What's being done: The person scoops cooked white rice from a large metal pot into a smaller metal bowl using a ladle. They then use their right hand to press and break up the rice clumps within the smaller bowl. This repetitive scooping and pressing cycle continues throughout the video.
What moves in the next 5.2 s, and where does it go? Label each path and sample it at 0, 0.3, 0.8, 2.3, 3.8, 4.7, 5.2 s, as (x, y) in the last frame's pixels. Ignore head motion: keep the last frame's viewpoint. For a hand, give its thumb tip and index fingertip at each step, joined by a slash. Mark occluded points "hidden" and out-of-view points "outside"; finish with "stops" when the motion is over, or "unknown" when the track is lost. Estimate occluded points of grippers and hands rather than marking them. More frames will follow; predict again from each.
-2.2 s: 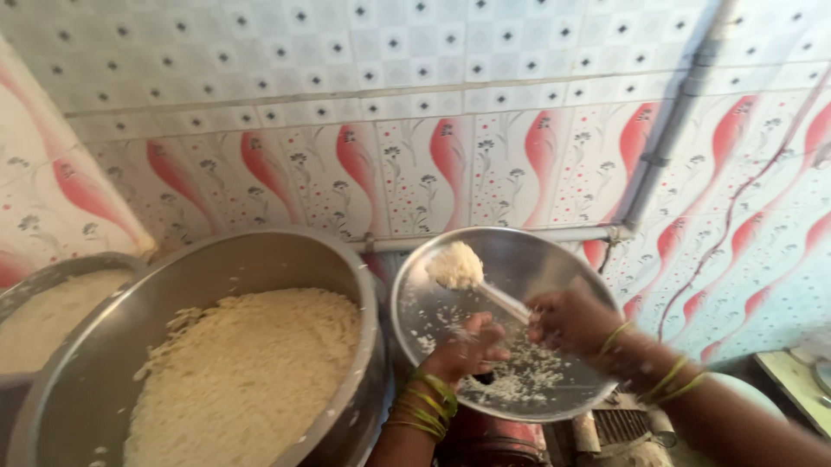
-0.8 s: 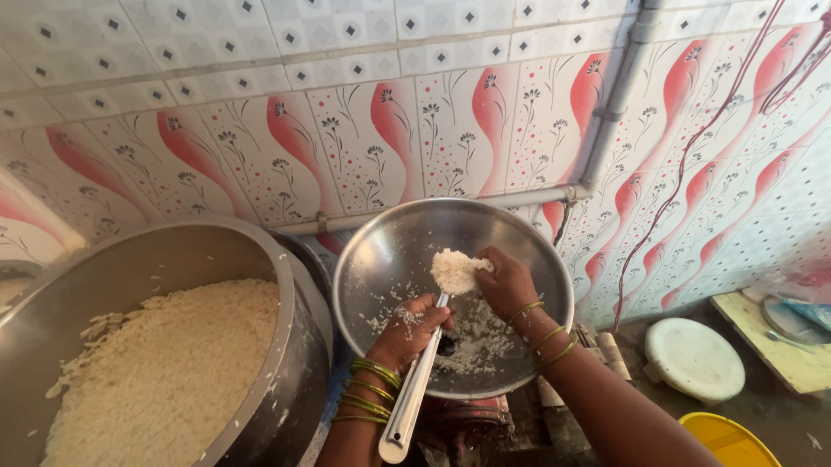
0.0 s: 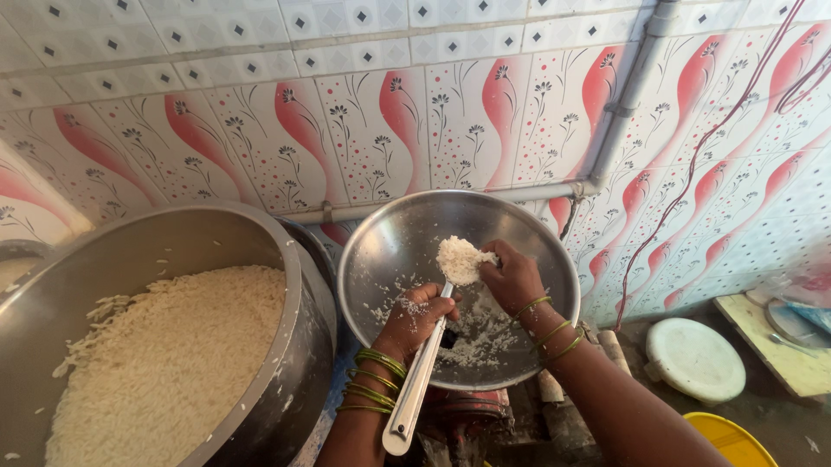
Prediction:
left hand: (450, 301)/(456, 309) (451, 302)/(457, 309) (456, 309)/(459, 316) (453, 309)/(456, 316) (454, 311)/(455, 318) (453, 314)/(453, 320) (455, 318)/(453, 323)
right hand: (486, 265)/(486, 253) (485, 264)/(485, 254) (466, 275)/(479, 247) (489, 268)/(488, 263) (483, 270)/(486, 262) (487, 277)/(487, 273) (473, 279)/(472, 266)

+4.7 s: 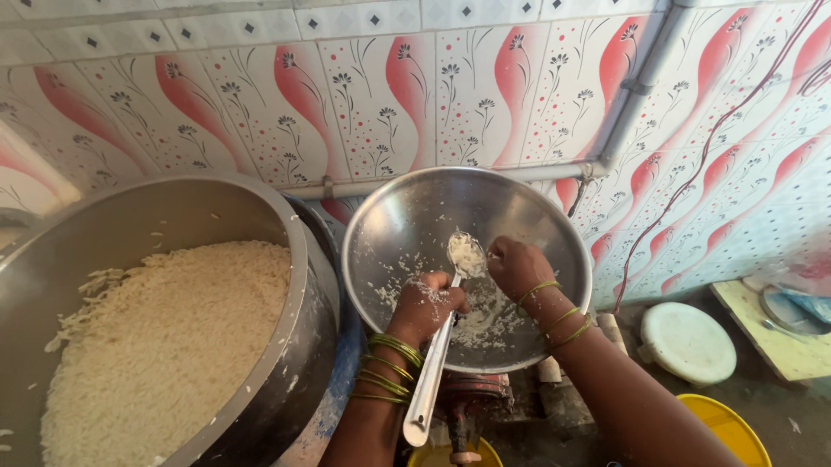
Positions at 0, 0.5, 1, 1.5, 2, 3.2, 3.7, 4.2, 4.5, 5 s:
long steel ladle: (447, 324) (445, 324) (438, 324) (437, 302) (489, 275) (514, 246) (486, 273) (493, 255) (347, 146) (196, 373)
left hand: (461, 296)/(460, 302) (463, 300)/(460, 305) (454, 295)/(454, 302) (423, 262)/(436, 261) (427, 299)/(414, 289) (407, 276)/(403, 266) (408, 284)/(400, 260) (400, 283)/(396, 256) (420, 283)/(418, 271) (451, 281)/(450, 271)
right hand: (495, 258)/(494, 254) (481, 260)/(480, 247) (487, 265)/(489, 259) (477, 263)/(478, 262) (503, 275)/(486, 263) (519, 249)/(527, 245) (486, 285)/(478, 282) (492, 262)/(501, 254) (358, 168)/(373, 160) (216, 363)/(226, 356)

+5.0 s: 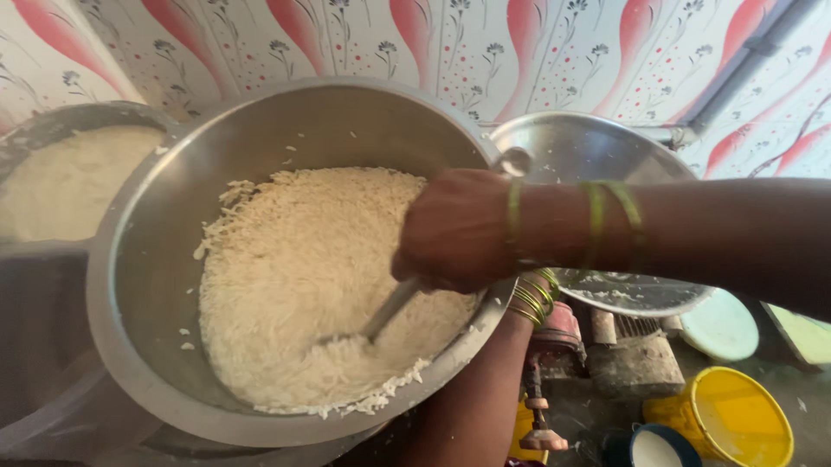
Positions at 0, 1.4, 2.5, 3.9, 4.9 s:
long steel ladle: (409, 285) (595, 245) (575, 258) (579, 262) (581, 263)
left hand: (565, 231)/(559, 221) (596, 203)/(592, 205) (594, 230)/(598, 224) (596, 235)/(599, 223) (599, 238)/(601, 241)
right hand: (430, 276)/(439, 270) (607, 259)/(594, 267) (620, 184)/(619, 173) (621, 185)/(616, 180) (610, 191)/(614, 174)

